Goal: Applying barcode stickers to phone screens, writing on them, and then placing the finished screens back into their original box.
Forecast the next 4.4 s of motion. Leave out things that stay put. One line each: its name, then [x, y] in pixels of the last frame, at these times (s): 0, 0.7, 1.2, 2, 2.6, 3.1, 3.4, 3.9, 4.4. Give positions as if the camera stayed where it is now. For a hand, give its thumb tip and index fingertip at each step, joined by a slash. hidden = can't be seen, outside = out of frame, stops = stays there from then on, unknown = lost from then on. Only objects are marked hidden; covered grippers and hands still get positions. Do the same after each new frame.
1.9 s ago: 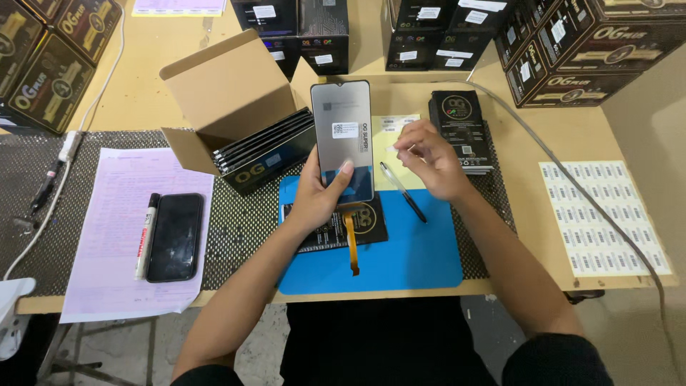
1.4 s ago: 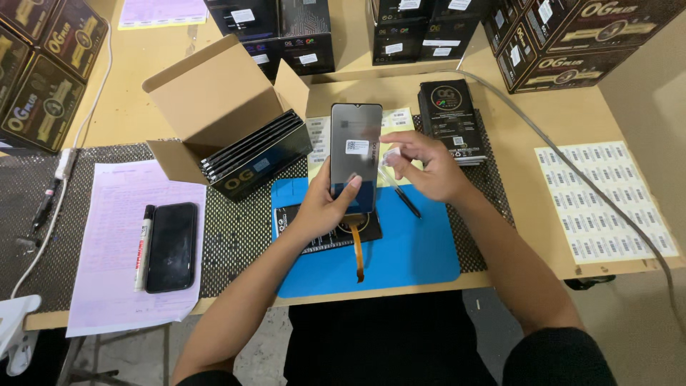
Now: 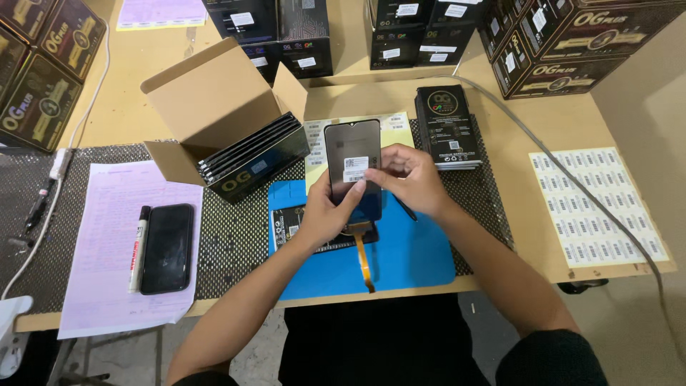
phone screen with orange flex cable: [355, 172] [335, 170] [334, 169] [346, 179] [342, 178] [343, 178] [343, 177] [344, 175] [329, 167]
black and clear ballpoint pen: [407, 210] [388, 197] [413, 185] [395, 187] [392, 185] [394, 186] [395, 188] [394, 192] [375, 162]
small white barcode sticker: [355, 176] [342, 173] [339, 168] [353, 182] [350, 180] [350, 179] [351, 179] [350, 177] [335, 170]
left hand: [364, 177]/[363, 176] [335, 162]/[345, 177] [328, 164]/[344, 175] [345, 188]/[354, 196] [342, 183]/[353, 194] [342, 187]/[355, 194] [342, 189]/[355, 191] [339, 183]/[353, 190] [324, 162]/[338, 172]
right hand: [367, 174]/[371, 160] [395, 213]/[402, 203] [375, 182]/[395, 177] [369, 169]/[386, 188] [366, 166]/[382, 186] [370, 165]/[384, 186] [371, 165]/[383, 188] [369, 165]/[384, 190] [378, 179]/[388, 159]

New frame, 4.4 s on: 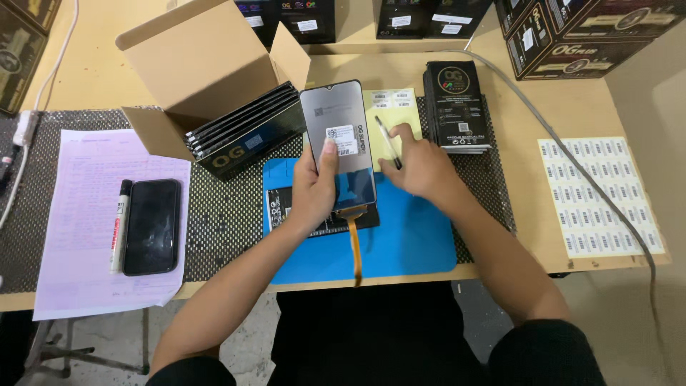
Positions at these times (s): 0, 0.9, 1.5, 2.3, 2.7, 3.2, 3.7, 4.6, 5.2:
phone screen with orange flex cable: [339, 145] [418, 141] [434, 92] [369, 119] hidden hidden hidden hidden hidden
black OG screen sleeve: [327, 218] [336, 205] [345, 161] [335, 150] [344, 141] [246, 94] [246, 90] hidden hidden
black OG screen sleeve: [458, 104] [458, 104] [458, 104] [458, 104] [458, 104] [459, 95] [459, 101] [392, 118] [345, 156]
black and clear ballpoint pen: [387, 142] [404, 188] stops
small white barcode sticker: [345, 148] [419, 143] [439, 94] hidden hidden hidden hidden hidden hidden
left hand: [333, 138]/[348, 150] [367, 231]/[350, 167] [368, 179]/[349, 131] [363, 166]/[335, 108] [332, 143]/[324, 103] [203, 127]/[202, 121] [231, 94]/[254, 77] [342, 142]/[319, 94] [376, 178]/[345, 105]
right hand: [384, 159]/[396, 137] [441, 114]/[448, 79] [473, 92]/[502, 69] [385, 142]/[387, 120] [385, 144]/[387, 120] [435, 108]/[443, 86] [470, 104]/[488, 108] [404, 134]/[413, 122] [401, 155]/[384, 147]

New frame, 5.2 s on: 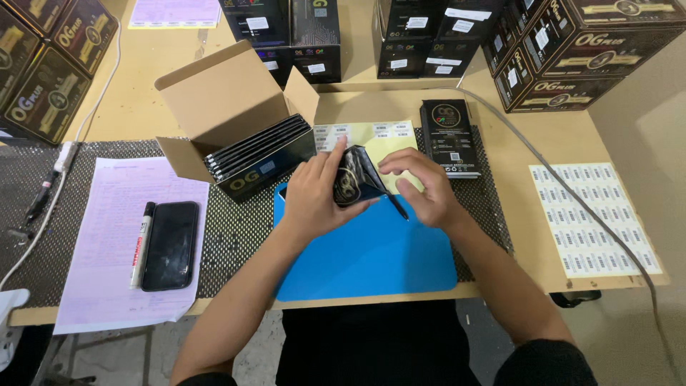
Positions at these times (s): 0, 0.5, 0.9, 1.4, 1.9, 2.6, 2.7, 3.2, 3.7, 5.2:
black OG screen sleeve: [345, 180] [330, 187] [332, 182] [315, 200] [308, 196] stops
phone screen with orange flex cable: hidden hidden [384, 159] [412, 162] [389, 168] [388, 120] [386, 120] [383, 122] [380, 126] [442, 83]
left hand: [375, 200]/[346, 137] [357, 205]/[372, 161] [367, 197]/[350, 145] [371, 198]/[363, 169] [363, 187]/[376, 187] [372, 200]/[376, 187] [370, 193]/[375, 194] [363, 191]/[384, 207] [369, 202]/[375, 197] [387, 216]/[386, 189]
right hand: [395, 178]/[380, 172] [380, 187]/[380, 181] [393, 164]/[396, 168] [460, 122]/[447, 134] [420, 147]/[409, 158] [392, 179]/[386, 172] [392, 176]/[386, 175] [396, 177]/[386, 175] [392, 185]/[382, 180] [440, 132]/[434, 131]

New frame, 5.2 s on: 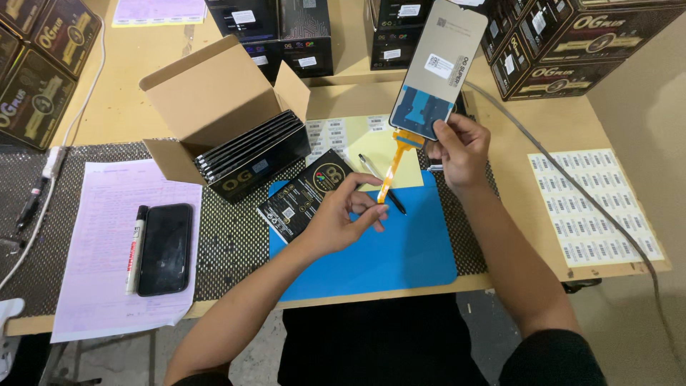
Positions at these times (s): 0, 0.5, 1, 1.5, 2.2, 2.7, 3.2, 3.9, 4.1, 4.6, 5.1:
phone screen with orange flex cable: [437, 71] [399, 94] [368, 121] [350, 166] [362, 153] [353, 131] [377, 142] [343, 112] [343, 110] [356, 110] [351, 110]
clear printed protective film: hidden hidden hidden hidden hidden [353, 131] [377, 142] [355, 181] [367, 175] [379, 175] [370, 183]
left hand: [384, 211]/[383, 184] [378, 205]/[383, 196] [369, 197]/[370, 178] [359, 191]/[364, 186] [346, 172]/[356, 158] [314, 154]/[315, 145] [362, 194]/[356, 176] [337, 164]/[326, 151] [338, 167]/[323, 152] [338, 176]/[326, 148] [339, 174]/[316, 140]
right hand: [437, 122]/[431, 121] [405, 140]/[400, 138] [389, 161]/[382, 163] [376, 176]/[373, 191] [371, 179]/[362, 180] [414, 132]/[414, 118] [424, 125]/[425, 119] [394, 198]/[395, 197] [422, 181]/[422, 181] [446, 158]/[446, 157] [429, 177]/[432, 174]

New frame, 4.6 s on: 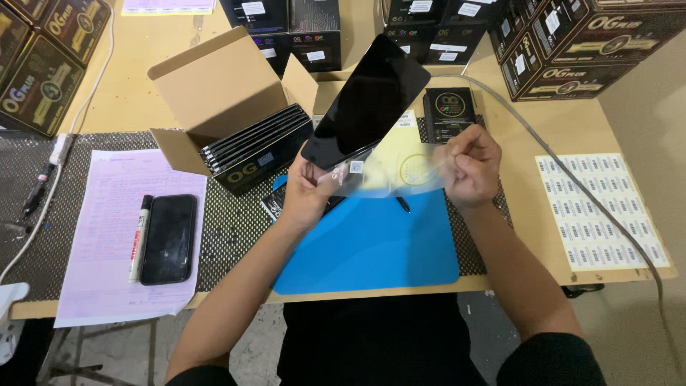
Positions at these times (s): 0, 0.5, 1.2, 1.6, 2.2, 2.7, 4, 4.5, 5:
phone screen with orange flex cable: [366, 104] [361, 103] [361, 125] [385, 178] [380, 172] [381, 165] [380, 135] stops
clear printed protective film: [386, 170] [376, 177] [380, 138] [393, 163] [380, 162] [388, 153] [394, 144] [378, 133] [380, 134]
left hand: [344, 170]/[334, 141] [346, 168]/[324, 132] [348, 165]/[332, 121] [357, 182]/[365, 174] [337, 152]/[348, 167] [344, 156]/[349, 179] [363, 179]/[353, 142] [356, 171]/[346, 138] [357, 173]/[349, 142]
right hand: [455, 155]/[454, 154] [437, 173]/[440, 171] [441, 122]/[447, 126] [443, 126]/[437, 126] [433, 143]/[439, 148] [440, 129]/[442, 138] [462, 132]/[461, 139] [423, 154]/[420, 146] [387, 173]/[371, 163]

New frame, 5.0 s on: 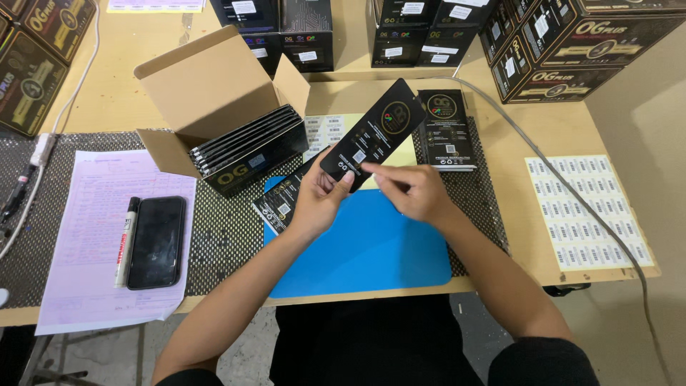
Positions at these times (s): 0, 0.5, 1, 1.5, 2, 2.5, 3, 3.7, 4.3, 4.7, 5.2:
phone screen with orange flex cable: [373, 135] [380, 146] [384, 151] [405, 178] [371, 140] [387, 130] [389, 129] [409, 113] [444, 89] [414, 108] [409, 112]
clear printed protective film: [373, 135] [380, 146] [384, 151] hidden hidden hidden hidden hidden hidden hidden hidden
left hand: [351, 175]/[342, 143] [358, 180]/[352, 148] [349, 180]/[349, 153] [355, 181]/[381, 184] [357, 178]/[362, 156] [376, 203]/[384, 200] [364, 196]/[384, 209] [376, 197]/[386, 195] [386, 222]/[388, 205] [388, 231]/[391, 218] [389, 233]/[387, 220]
right hand: [381, 175]/[365, 165] [430, 135]/[422, 115] [437, 138]/[438, 118] [420, 160]/[435, 155] [377, 185]/[369, 173] [395, 175]/[387, 166] [398, 175]/[387, 164] [407, 161]/[399, 149] [440, 128]/[436, 121] [414, 145]/[410, 143] [410, 148]/[403, 146]

